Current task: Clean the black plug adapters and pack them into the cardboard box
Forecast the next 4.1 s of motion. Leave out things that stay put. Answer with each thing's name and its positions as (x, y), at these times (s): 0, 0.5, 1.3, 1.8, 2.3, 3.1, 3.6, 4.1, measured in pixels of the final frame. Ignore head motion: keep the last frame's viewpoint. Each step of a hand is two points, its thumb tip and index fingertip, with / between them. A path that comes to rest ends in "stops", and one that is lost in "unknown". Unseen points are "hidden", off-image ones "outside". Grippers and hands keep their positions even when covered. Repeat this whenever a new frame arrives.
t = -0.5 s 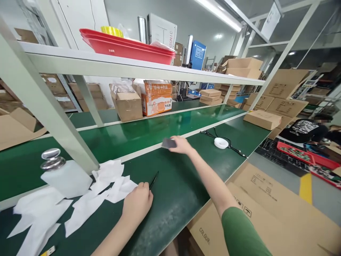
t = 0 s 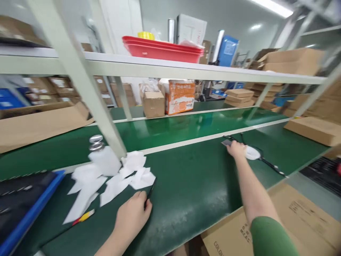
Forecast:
black tweezers: (151, 190) (142, 180) (139, 181) (139, 181) (139, 181) hidden hidden hidden
empty cardboard box with hinged lid: (288, 224) (288, 224) hidden hidden outside (177, 183) (191, 170) (197, 163)
silver craft knife: outside outside outside outside outside outside outside (70, 234)
left hand: (145, 200)/(143, 207) (138, 188)/(135, 193) outside unknown
right hand: (226, 145)/(231, 143) (225, 217)/(220, 199) unknown

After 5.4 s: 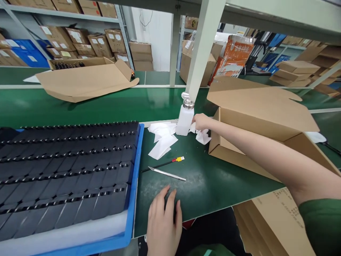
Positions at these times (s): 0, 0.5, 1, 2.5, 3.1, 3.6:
silver craft knife: (168, 174) (173, 171) (175, 164) (139, 131) (96, 152) (89, 163)
short black cable with yellow USB plug: (166, 164) (170, 162) (174, 167) (138, 126) (89, 145) (83, 154)
bunch of white wipes: (201, 133) (209, 113) (199, 131) (148, 240) outside (154, 153)
white wipe: (163, 146) (163, 146) (163, 146) (148, 130) (114, 148) (111, 156)
left hand: (176, 203)/(176, 192) (165, 172)/(169, 162) (169, 171)/(169, 169) (141, 137)/(139, 140) (106, 156)/(93, 173) (105, 161)/(96, 177)
right hand: (200, 129)/(193, 123) (219, 108)/(212, 104) (186, 136)/(188, 130) (168, 236)/(152, 231) outside (153, 159)/(149, 145)

